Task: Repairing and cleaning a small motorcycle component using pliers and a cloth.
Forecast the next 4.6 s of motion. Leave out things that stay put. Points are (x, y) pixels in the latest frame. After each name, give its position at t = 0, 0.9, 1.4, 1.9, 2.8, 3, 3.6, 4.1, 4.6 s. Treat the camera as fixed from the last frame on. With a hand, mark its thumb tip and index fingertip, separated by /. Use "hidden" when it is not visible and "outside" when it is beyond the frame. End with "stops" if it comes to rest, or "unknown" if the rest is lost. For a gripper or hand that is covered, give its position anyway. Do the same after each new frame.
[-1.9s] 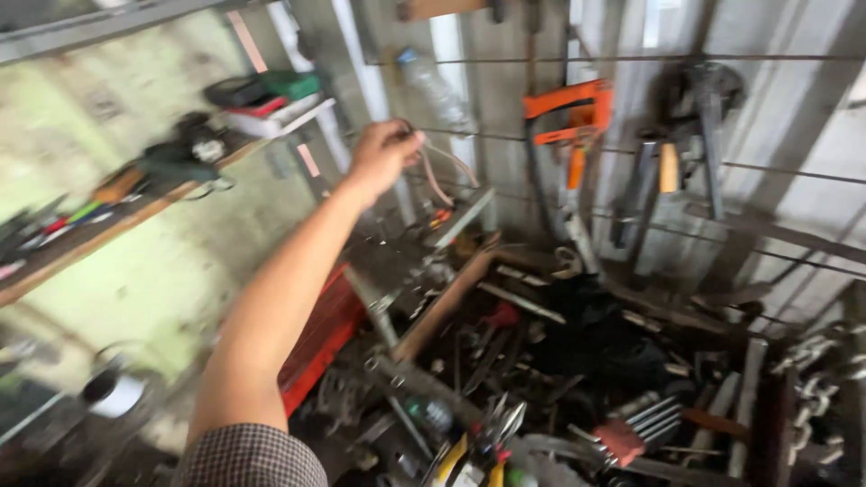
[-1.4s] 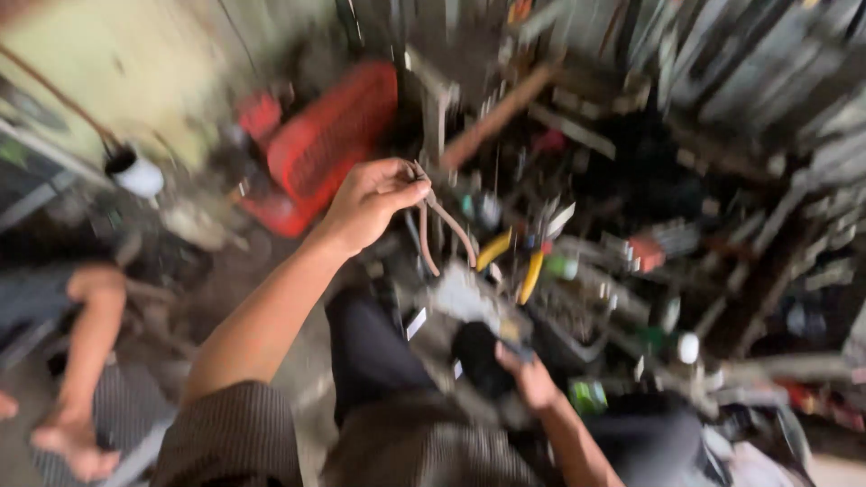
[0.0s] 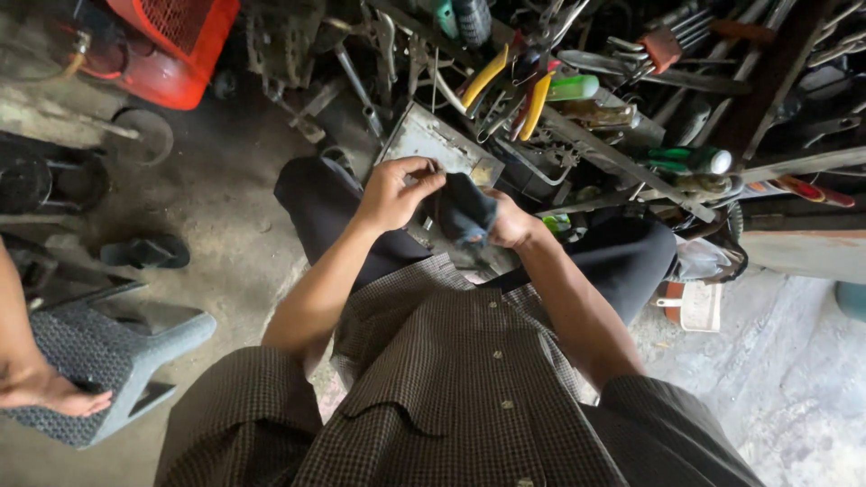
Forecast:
rusty metal pliers: (437, 173) (439, 193) (441, 202) (452, 223) (443, 203) (445, 203) (446, 193) (447, 185) (450, 192)
dark blue-gray cloth: (464, 207) (451, 203) (489, 215) (471, 231) (486, 223) (476, 220) (479, 222) (474, 212) (472, 218)
left hand: (441, 177)/(442, 172) (430, 190)/(432, 194) (440, 199)/(443, 208) (453, 226)/(456, 226) (458, 209)/(458, 220) (457, 208)/(462, 224) (450, 192)/(458, 202) (439, 180)/(442, 198) (442, 186)/(442, 204)
right hand: (465, 200)/(456, 213) (444, 222)/(454, 222) (511, 217)/(494, 210) (477, 219)/(474, 229) (493, 209)/(477, 211) (481, 214)/(473, 209) (490, 205)/(468, 209) (477, 205)/(467, 202) (474, 217)/(469, 213)

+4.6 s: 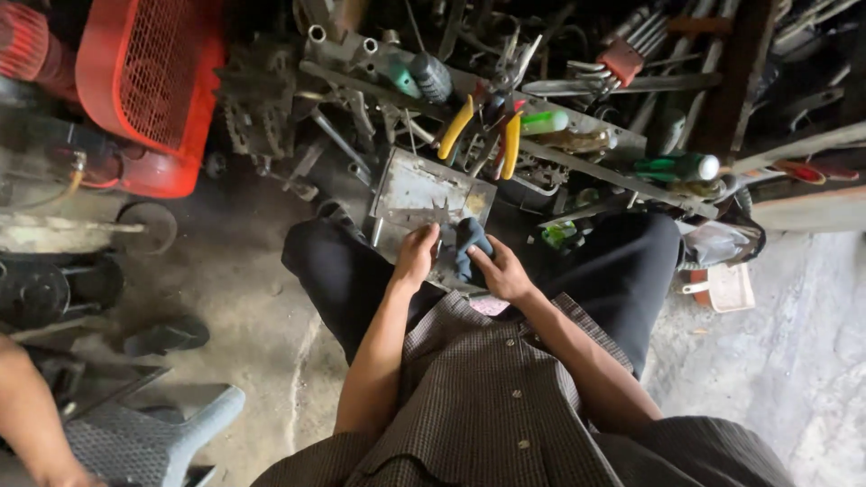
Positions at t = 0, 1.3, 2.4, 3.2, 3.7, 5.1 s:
dark blue-gray cloth: (470, 248) (461, 209) (471, 228) (495, 205) (472, 202) (475, 210)
left hand: (434, 223)/(438, 239) (455, 232)/(456, 239) (442, 219)/(454, 240) (462, 241)/(462, 245) (467, 250)/(453, 227) (471, 260)/(460, 259)
right hand: (471, 247)/(466, 242) (457, 227)/(467, 216) (472, 223)/(468, 227) (505, 203)/(496, 201) (478, 195)/(475, 192) (482, 190)/(475, 206)

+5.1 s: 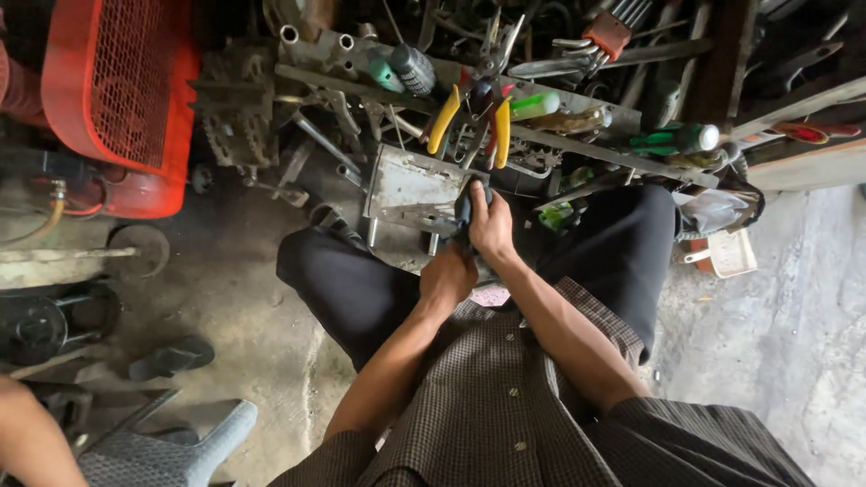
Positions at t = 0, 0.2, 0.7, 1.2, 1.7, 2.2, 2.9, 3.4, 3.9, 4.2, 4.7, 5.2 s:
rusty metal pliers: hidden hidden (476, 262) (472, 254) (480, 254) (483, 255) (499, 249) (488, 258) (496, 258) (495, 261) (487, 258) (488, 245)
dark blue-gray cloth: (471, 204) (466, 208) (479, 222) (479, 214) (497, 207) (510, 203) (509, 213) (498, 217) (499, 221) (503, 210) (506, 212) (529, 213)
left hand: (470, 256)/(459, 255) (478, 261)/(467, 256) (497, 286)/(496, 281) (484, 271)/(479, 280) (490, 257)/(485, 250) (482, 275)/(479, 287) (488, 285)/(490, 287) (500, 273)/(490, 250) (497, 278)/(495, 288) (491, 269)/(498, 281) (482, 279)/(477, 284) (486, 268)/(479, 279)
right hand: (476, 184)/(470, 200) (465, 193)/(469, 201) (495, 193)/(479, 210) (512, 184)/(471, 190) (525, 186)/(497, 191) (533, 180)/(504, 183) (540, 182)/(497, 196) (525, 193)/(504, 207) (524, 191)/(494, 213) (529, 182)/(495, 198) (535, 191)/(506, 206) (545, 187)/(520, 189)

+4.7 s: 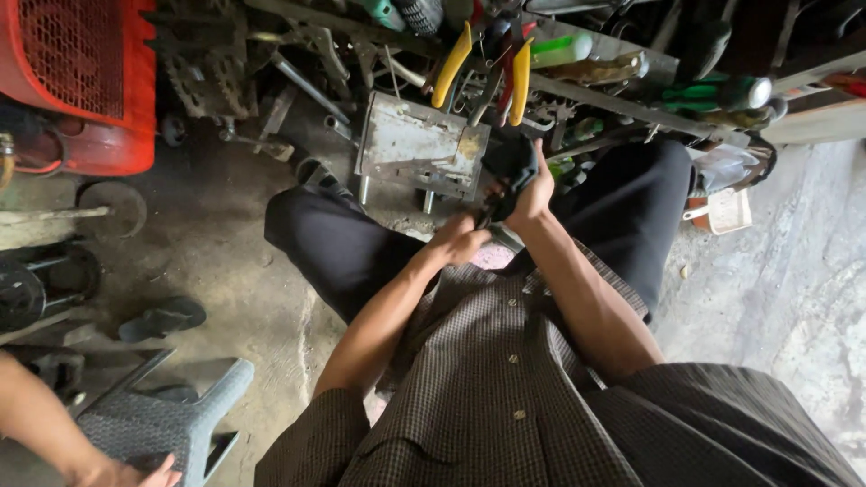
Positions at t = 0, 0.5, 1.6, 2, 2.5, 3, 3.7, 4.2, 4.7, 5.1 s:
rusty metal pliers: (489, 215) (491, 203) (477, 202) (479, 212) (479, 210) (480, 204) (462, 174) (453, 168) stops
dark blue-gray cloth: (510, 165) (536, 167) (495, 164) (493, 165) (497, 161) (514, 168) (504, 165) (518, 173) (493, 182) (495, 178)
left hand: (483, 237)/(477, 243) (488, 228)/(480, 239) (478, 204)/(473, 216) (479, 210)/(476, 219) (480, 210)/(486, 221) (476, 197)/(473, 209) (466, 193)/(461, 188) (454, 193)/(447, 190) (458, 204)/(452, 193) (452, 195)/(454, 192)
right hand: (543, 142)/(510, 159) (555, 138)/(527, 140) (519, 145)/(502, 152) (489, 173)/(489, 155) (490, 175)/(500, 151) (526, 147)/(521, 146) (489, 172)/(505, 151) (537, 161)/(519, 155) (507, 165)/(492, 171) (504, 168)/(489, 171)

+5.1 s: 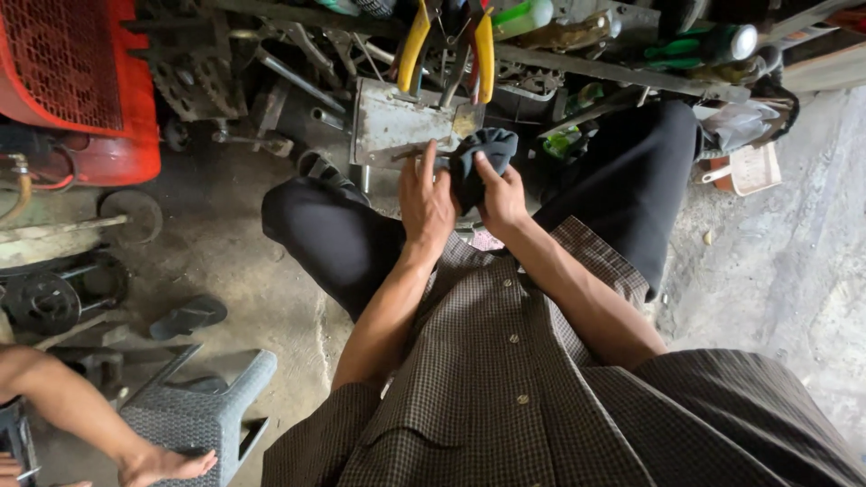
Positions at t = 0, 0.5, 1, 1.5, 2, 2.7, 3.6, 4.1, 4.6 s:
rusty metal pliers: (438, 154) (445, 156) (456, 153) (471, 172) (488, 182) (455, 187) stops
dark blue-gray cloth: (480, 162) (496, 158) (509, 159) (518, 140) (518, 152) (483, 177) (485, 164) (478, 160) (492, 191)
left hand: (439, 183)/(441, 180) (455, 192)/(447, 182) (473, 182)/(460, 186) (468, 184)/(476, 184) (468, 179)/(482, 200) (449, 181)/(454, 195) (463, 187)/(463, 206) (466, 194)/(464, 208) (450, 191)/(457, 198)
right hand: (488, 151)/(474, 155) (493, 150)/(488, 154) (522, 137)/(506, 141) (533, 143)/(522, 142) (536, 124)/(519, 135) (476, 177)/(471, 174) (474, 181)/(483, 169) (470, 181)/(480, 168) (493, 167)/(480, 181)

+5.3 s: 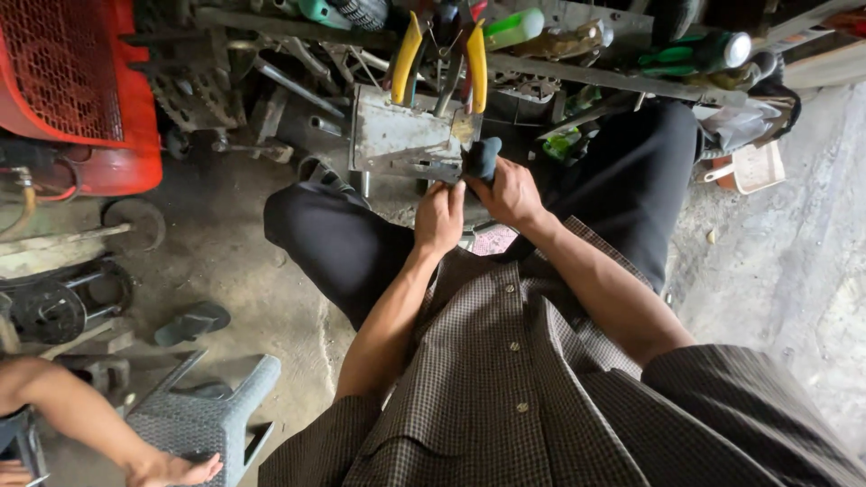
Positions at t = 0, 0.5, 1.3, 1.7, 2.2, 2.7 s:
rusty metal pliers: (463, 177) (455, 160) (439, 190) (394, 183) (436, 202) (433, 201)
dark blue-gray cloth: (482, 160) (502, 201) (463, 185) (491, 173) (472, 181) (468, 181)
left hand: (460, 184)/(457, 198) (445, 174)/(446, 184) (425, 175)/(435, 176) (395, 190)/(409, 201) (429, 217)/(439, 229) (424, 219)/(431, 232)
right hand: (468, 177)/(477, 167) (494, 177)/(485, 198) (453, 209)/(459, 196) (489, 180)/(487, 180) (478, 206)/(466, 193) (475, 218)/(467, 154)

